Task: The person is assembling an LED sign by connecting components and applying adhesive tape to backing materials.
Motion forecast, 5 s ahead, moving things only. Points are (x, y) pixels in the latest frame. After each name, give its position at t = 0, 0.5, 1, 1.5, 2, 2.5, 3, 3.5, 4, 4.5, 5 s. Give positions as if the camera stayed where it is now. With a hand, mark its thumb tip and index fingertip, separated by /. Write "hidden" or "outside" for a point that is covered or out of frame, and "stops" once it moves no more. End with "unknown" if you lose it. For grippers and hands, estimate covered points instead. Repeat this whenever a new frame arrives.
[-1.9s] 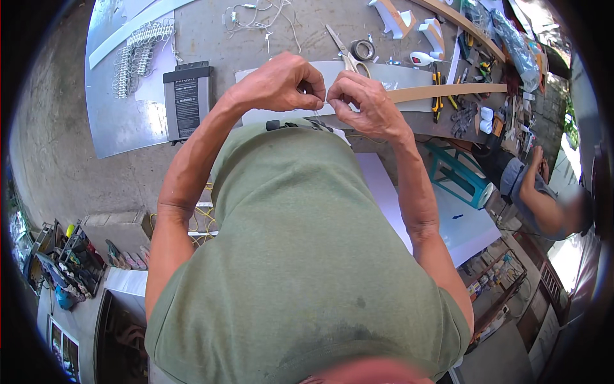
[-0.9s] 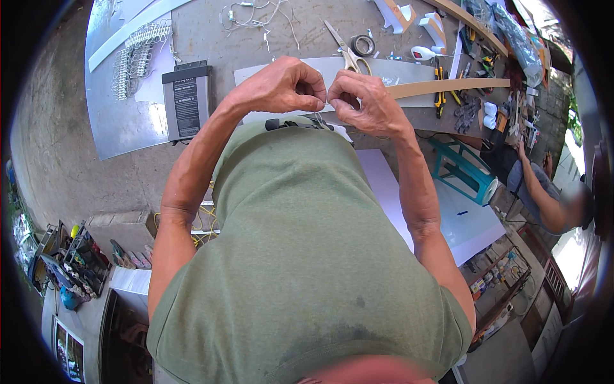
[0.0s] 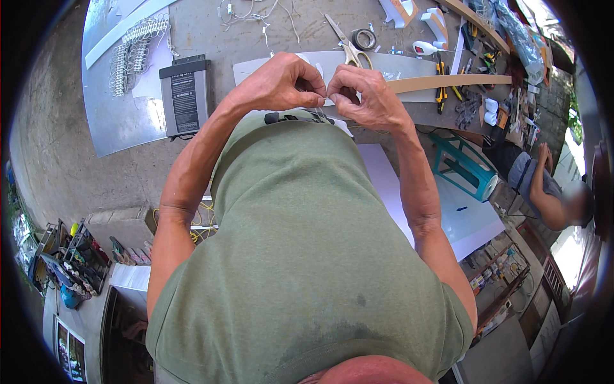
thin white LED wire: (323, 103) (324, 103) (324, 103) (322, 92) (318, 95) (319, 98) (321, 96) (329, 89) (333, 80) (330, 79) (327, 87)
left hand: (318, 101)/(317, 96) (319, 102)/(318, 97) (318, 102)/(318, 96) (320, 87)/(317, 86) (318, 91)/(316, 88) (318, 97)/(318, 95) (321, 100)/(321, 95) (325, 93)/(322, 89) (324, 80)/(327, 74) (320, 81)/(319, 78) (323, 88)/(321, 88)
right hand: (337, 97)/(337, 95) (338, 98)/(337, 96) (335, 97)/(334, 94) (331, 85)/(331, 81) (338, 90)/(338, 79) (332, 100)/(324, 90) (336, 103)/(330, 92) (338, 91)/(336, 86) (337, 81)/(337, 83) (340, 80)/(338, 79) (335, 93)/(335, 83)

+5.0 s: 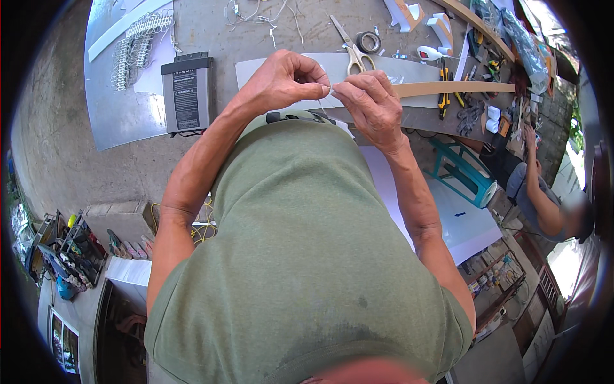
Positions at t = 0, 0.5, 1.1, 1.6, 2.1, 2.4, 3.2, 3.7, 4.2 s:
left hand: (325, 91)/(323, 90) (326, 83)/(325, 80) (327, 88)/(325, 89) (331, 83)/(329, 77) (327, 88)/(325, 87) (326, 88)/(324, 88) (329, 87)/(326, 86) (332, 87)/(330, 83) (329, 88)/(326, 87)
right hand: (337, 96)/(338, 86) (342, 83)/(339, 83) (337, 96)/(338, 85) (340, 83)/(339, 87) (342, 94)/(342, 82) (341, 93)/(343, 84) (336, 96)/(341, 84) (340, 89)/(346, 88) (343, 92)/(345, 80)

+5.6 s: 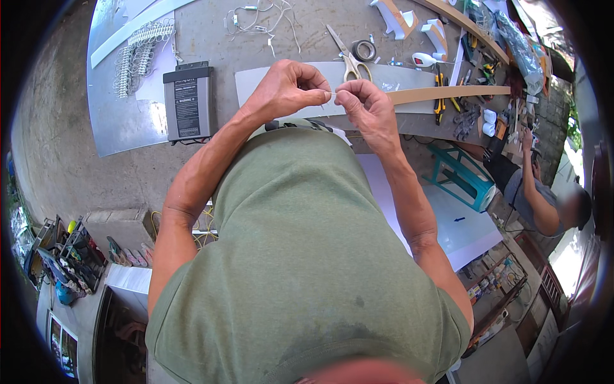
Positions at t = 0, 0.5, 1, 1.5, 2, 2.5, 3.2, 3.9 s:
thin white LED wire: (332, 93) (326, 99) (327, 93) (328, 94) (332, 95) (327, 96) (330, 98) (324, 81)
left hand: (326, 97)/(323, 95) (324, 101)/(322, 100) (323, 97)/(322, 96) (323, 99)/(323, 97) (327, 98)/(327, 95) (323, 103)/(322, 102) (327, 103)/(326, 101) (319, 81)/(320, 80)
right hand: (338, 96)/(339, 89) (338, 102)/(339, 95) (336, 98)/(341, 85) (338, 100)/(338, 91) (341, 97)/(340, 89) (339, 97)/(331, 92) (333, 100)/(332, 96) (326, 85)/(331, 78)

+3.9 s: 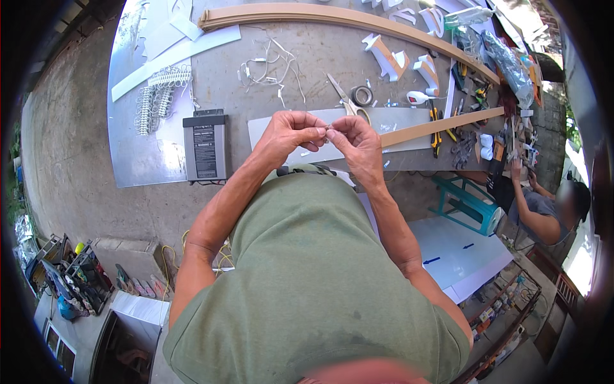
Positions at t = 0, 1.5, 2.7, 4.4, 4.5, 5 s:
thin white LED wire: (327, 130) (317, 121) (313, 116) (314, 106) stops
left hand: (323, 130)/(324, 129) (316, 123)/(315, 121) (308, 122)/(310, 121) (310, 107)/(309, 89) (311, 105)/(311, 88) (309, 102)/(312, 93)
right hand: (330, 133)/(334, 126) (325, 123)/(325, 113) (317, 128)/(324, 110) (327, 113)/(323, 116) stops

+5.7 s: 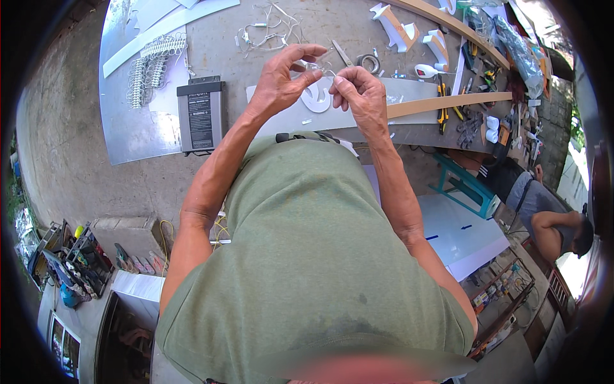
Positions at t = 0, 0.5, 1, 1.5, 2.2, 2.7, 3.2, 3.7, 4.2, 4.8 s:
thin white LED wire: (325, 70) (325, 74) (318, 75) (319, 78) (320, 83) (326, 86) (324, 81) (325, 90) (322, 90) (327, 92)
left hand: (321, 75)/(325, 55) (318, 85)/(324, 59) (313, 76)/(311, 73) (318, 80)/(316, 81) (318, 80)/(316, 79) (323, 86)/(321, 87) (323, 87)/(319, 89) (323, 95)/(319, 93) (318, 83)/(312, 81) (325, 92)/(324, 86)
right hand: (338, 79)/(335, 81) (337, 76)/(336, 80) (335, 76)/(343, 56) (334, 83)/(331, 75) (328, 85)/(331, 86) (334, 98)/(338, 88) (338, 94)/(341, 90) (337, 99)/(337, 96) stops

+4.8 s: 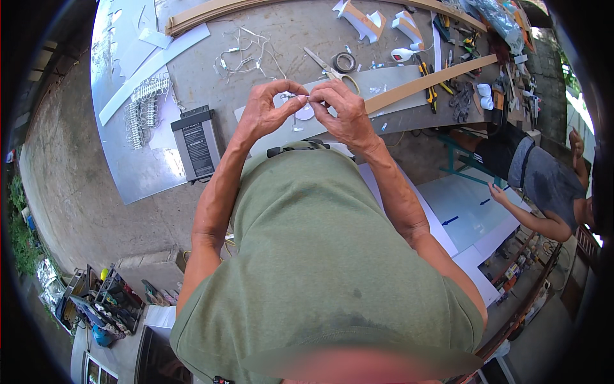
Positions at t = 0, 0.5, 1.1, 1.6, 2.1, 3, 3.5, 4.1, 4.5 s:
left hand: (304, 99)/(303, 94) (300, 93)/(297, 93) (307, 100)/(304, 98) (311, 105)/(306, 103) (312, 108)/(310, 102) (307, 106)/(306, 103) (305, 107)/(305, 105) (305, 102)/(306, 102) (304, 92)/(303, 92)

